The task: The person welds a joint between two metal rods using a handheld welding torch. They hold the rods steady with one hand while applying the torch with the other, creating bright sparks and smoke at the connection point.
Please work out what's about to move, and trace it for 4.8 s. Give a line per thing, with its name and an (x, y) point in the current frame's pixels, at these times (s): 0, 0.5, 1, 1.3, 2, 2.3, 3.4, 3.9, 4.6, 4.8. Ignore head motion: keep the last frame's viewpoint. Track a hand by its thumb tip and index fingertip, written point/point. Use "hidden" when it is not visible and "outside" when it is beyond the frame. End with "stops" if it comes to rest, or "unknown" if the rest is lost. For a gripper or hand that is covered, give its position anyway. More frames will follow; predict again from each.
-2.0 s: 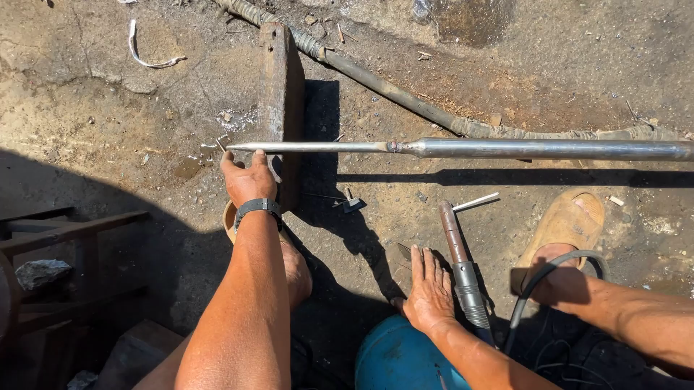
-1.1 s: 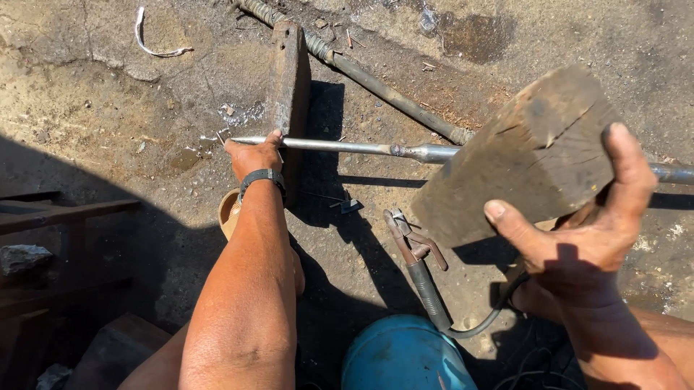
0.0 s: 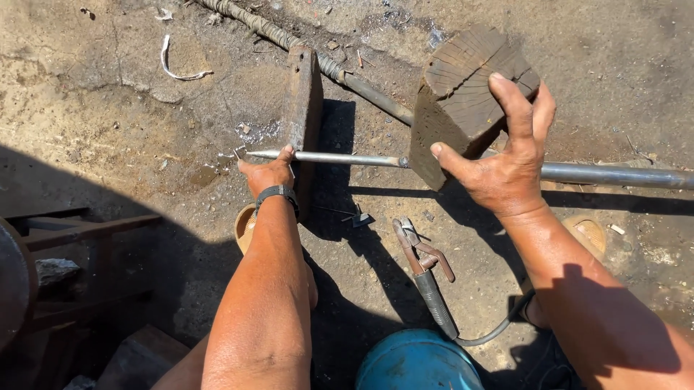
long steel rod with pointed tip: (548, 172) (473, 166) (490, 176) (547, 207) (547, 207) (494, 145) (567, 126) (547, 117) (540, 105) (546, 111)
chunky wooden block: (468, 103) (465, 105) (489, 267) (367, 280) (342, 294) stops
left hand: (293, 146)/(239, 162) (293, 145)/(240, 163) (268, 137)/(231, 158) (210, 73)/(156, 55) (198, 151)/(179, 116) (181, 187)/(161, 170) (288, 190)/(264, 182) (297, 195)/(270, 195) (299, 153)/(287, 128) (295, 156)/(281, 121)
right hand: (444, 150)/(501, 85) (452, 143)/(531, 77) (479, 307)/(525, 241) (357, 320)/(360, 260) (498, 229)/(500, 210) (488, 189)/(484, 164) (604, 209)/(580, 205) (595, 218)/(581, 208) (574, 215)/(569, 199) (575, 214)/(568, 198)

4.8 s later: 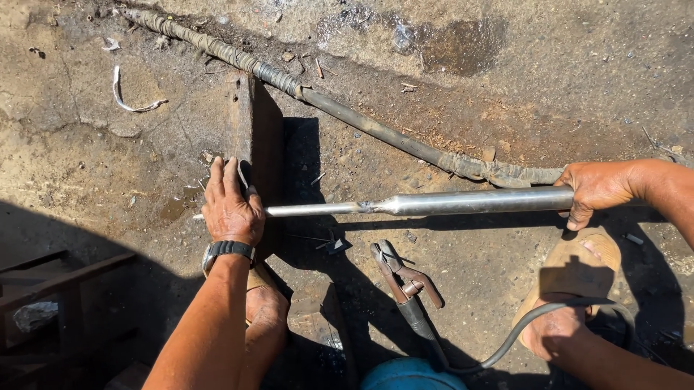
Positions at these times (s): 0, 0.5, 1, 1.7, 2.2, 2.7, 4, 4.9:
long steel rod with pointed tip: (461, 203) (447, 204) (417, 212) (352, 213) (350, 215) (353, 211) (460, 197) (437, 210)
left hand: (252, 193)/(232, 158) (252, 182)/(224, 153) (252, 172)/(222, 153) (248, 174)/(224, 149) (252, 178)/(223, 150) (247, 172)/(225, 150) stops
right hand: (577, 233)/(568, 213) (558, 219)/(561, 197) (562, 200)/(568, 189) (562, 196)/(573, 192) (563, 195)/(574, 197) (563, 187)/(562, 174) (442, 300)/(461, 299) unknown

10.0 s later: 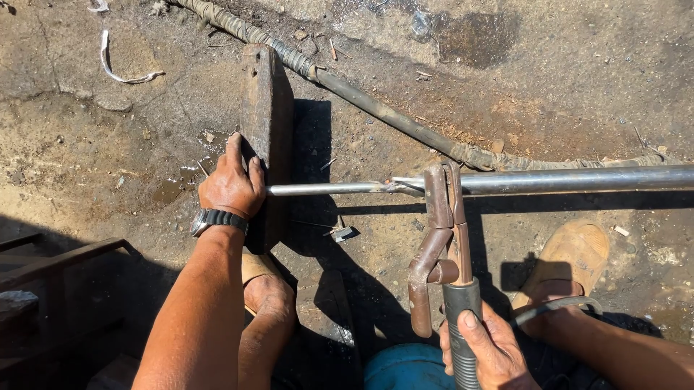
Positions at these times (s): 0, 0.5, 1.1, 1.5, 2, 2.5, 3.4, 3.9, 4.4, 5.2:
welding electrode holder: (452, 273) (449, 276) (442, 279) (528, 259) (461, 275) (459, 272) (454, 273) (460, 277) (455, 278) (451, 277)
right hand: (466, 313)/(443, 305) (462, 314)/(440, 305) (446, 318)/(439, 317) (541, 297)/(487, 288) (465, 302)/(456, 287) (459, 296)/(453, 303) (455, 297)/(451, 309) (460, 301)/(455, 312) (455, 303)/(448, 300) (454, 302)/(448, 304)

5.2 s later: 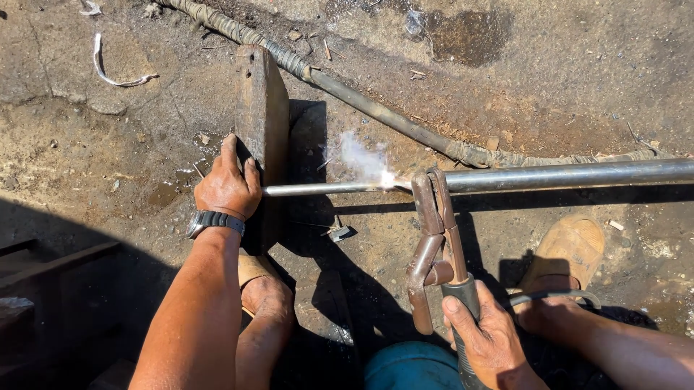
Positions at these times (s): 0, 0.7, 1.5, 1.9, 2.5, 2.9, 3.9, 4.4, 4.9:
right hand: (451, 300)/(445, 302) (453, 300)/(449, 308) (452, 300)/(445, 298) (450, 299)/(443, 296) (446, 300)/(442, 303) (459, 303)/(453, 314) (448, 300)/(443, 303) (453, 303)/(444, 299) (452, 301)/(447, 310)

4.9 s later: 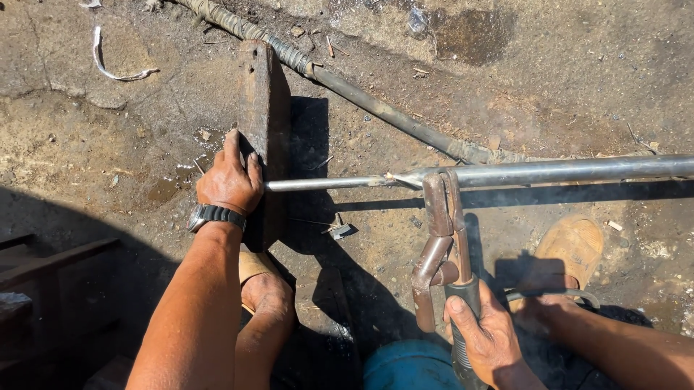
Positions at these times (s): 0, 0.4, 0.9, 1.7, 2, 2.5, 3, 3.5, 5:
right hand: (453, 299)/(447, 308) (451, 295)/(446, 300) (448, 294)/(440, 293) (455, 293)/(449, 304) (450, 294)/(443, 290) (448, 292)/(442, 295) (448, 293)/(443, 298) (457, 292)/(449, 294) (447, 293)/(439, 294)

